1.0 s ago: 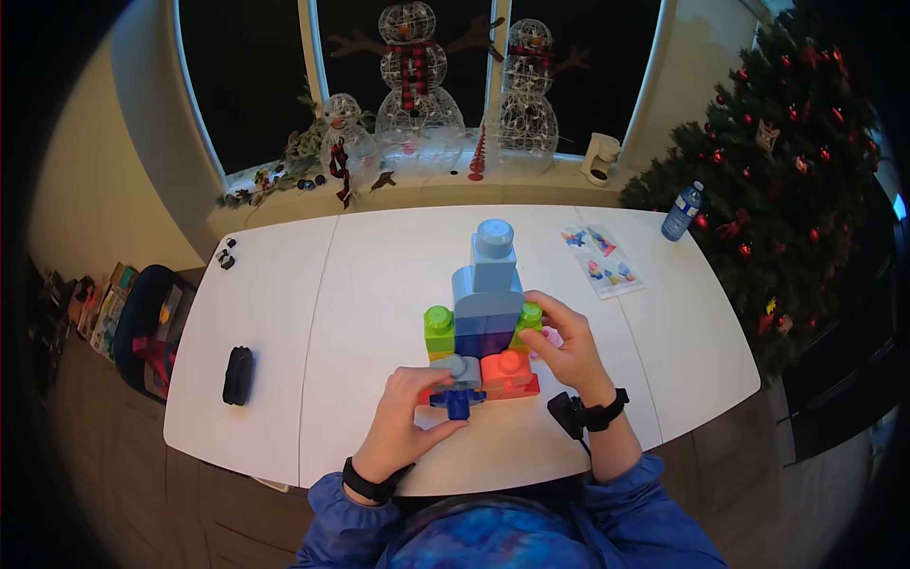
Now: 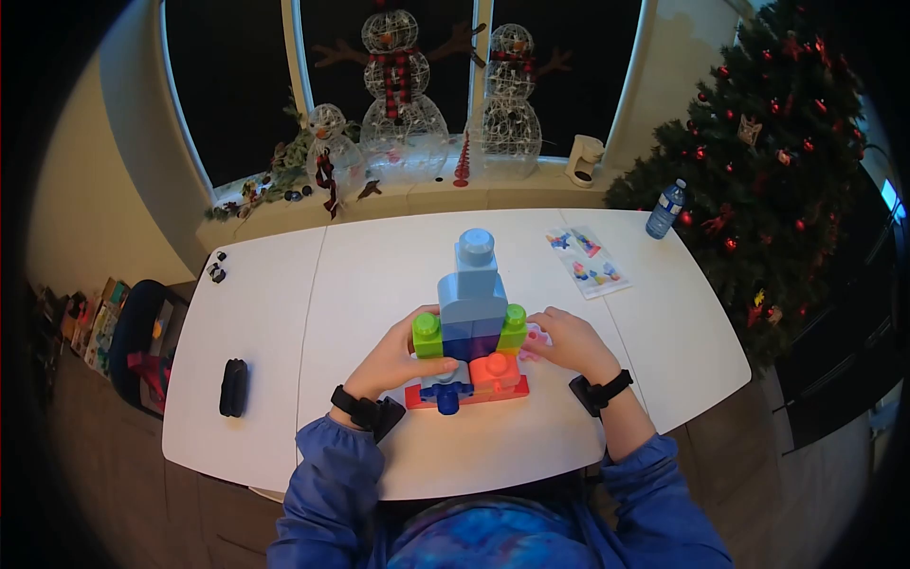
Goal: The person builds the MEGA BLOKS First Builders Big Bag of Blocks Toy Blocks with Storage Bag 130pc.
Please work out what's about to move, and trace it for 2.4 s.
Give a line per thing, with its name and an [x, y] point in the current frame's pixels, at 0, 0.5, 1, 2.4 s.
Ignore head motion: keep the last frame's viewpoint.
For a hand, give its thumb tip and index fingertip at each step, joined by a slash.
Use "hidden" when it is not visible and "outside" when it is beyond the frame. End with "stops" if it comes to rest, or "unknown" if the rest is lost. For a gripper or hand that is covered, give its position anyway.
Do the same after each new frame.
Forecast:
pink gear block: [536, 339] [533, 391] [496, 394] [492, 348]
dark blue gear block: [446, 395] [446, 395] [446, 395] [444, 354]
multicolored block tower: [471, 330] [471, 330] [473, 330] [467, 293]
left hand: [457, 368]/[452, 315] [457, 359]/[461, 335] [455, 359]/[462, 333] [443, 372]/[415, 287]
right hand: [529, 344]/[534, 327] [538, 408]/[553, 393] [497, 412]/[510, 404] [491, 364]/[502, 289]

